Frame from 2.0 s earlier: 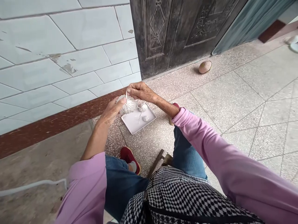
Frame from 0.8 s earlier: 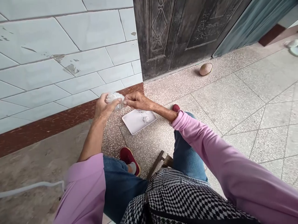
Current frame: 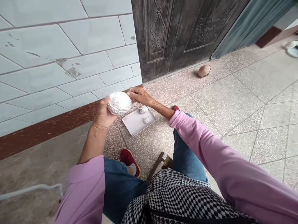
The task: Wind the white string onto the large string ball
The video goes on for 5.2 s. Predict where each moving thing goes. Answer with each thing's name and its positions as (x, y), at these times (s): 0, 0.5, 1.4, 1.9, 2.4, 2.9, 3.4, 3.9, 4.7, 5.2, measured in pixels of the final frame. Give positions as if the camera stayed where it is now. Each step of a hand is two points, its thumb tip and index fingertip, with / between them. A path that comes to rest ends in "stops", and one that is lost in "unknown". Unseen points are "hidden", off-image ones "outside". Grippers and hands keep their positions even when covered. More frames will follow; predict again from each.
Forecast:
large white string ball: (119, 103) (95, 95) (112, 96) (115, 102) (128, 110) (122, 104) (116, 99) (127, 106) (134, 117) (139, 119)
left hand: (108, 93)/(119, 97) (78, 86)/(94, 88) (94, 83)/(117, 91) (122, 99)/(112, 98) (136, 107)/(132, 105) (117, 99)/(125, 96) (117, 95)/(113, 92) (133, 106)/(129, 100) (138, 113)/(142, 114) (146, 117)/(145, 116)
right hand: (124, 93)/(129, 98) (124, 112)/(126, 115) (129, 108)/(125, 102) (123, 110)/(125, 115) (129, 101)/(134, 104) (129, 98)/(132, 101) (125, 109)/(127, 114) (128, 97)/(134, 100) (122, 95)/(132, 97) (129, 99)/(135, 99)

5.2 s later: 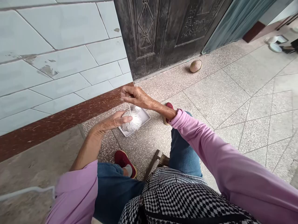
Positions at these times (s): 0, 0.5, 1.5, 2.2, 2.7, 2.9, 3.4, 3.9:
large white string ball: (131, 120) (132, 120) (108, 102) (123, 109) (123, 111) (120, 109) (101, 103) (113, 108)
left hand: (137, 118)/(137, 117) (132, 115)/(134, 115) (118, 103)/(104, 97) (129, 112)/(123, 103) (125, 111)/(124, 104) (116, 103)/(119, 104) (92, 94)/(98, 97) (113, 101)/(111, 103)
right hand: (119, 99)/(125, 99) (118, 101)/(124, 102) (110, 105)/(121, 108) (116, 101)/(126, 102) (111, 98)/(126, 97) (109, 93)/(124, 96) (114, 109)/(119, 113) (107, 96)/(118, 100)

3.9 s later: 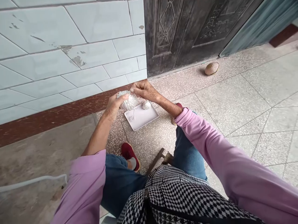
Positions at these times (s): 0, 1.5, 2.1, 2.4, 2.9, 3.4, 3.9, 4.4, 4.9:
large white string ball: (127, 100) (133, 103) (123, 92) (123, 92) (118, 92) (125, 96) (131, 99) (117, 93) (131, 100)
left hand: (129, 94)/(126, 96) (134, 98)/(132, 99) (114, 87)/(122, 86) (119, 89)/(119, 89) (119, 90)/(114, 88) unknown
right hand: (124, 88)/(133, 93) (126, 89)/(138, 93) (126, 92)/(131, 93) (124, 103)/(127, 96) (125, 101)/(130, 104) (131, 89)/(135, 94) (127, 85)/(135, 90) (124, 107)/(128, 112) (128, 89)/(136, 93)

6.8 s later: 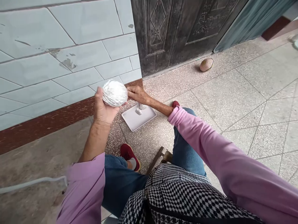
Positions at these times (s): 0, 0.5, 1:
large white string ball: (115, 93) (121, 99) (126, 104)
right hand: (120, 91)/(129, 96) (118, 106)/(124, 111) (117, 94)/(130, 94)

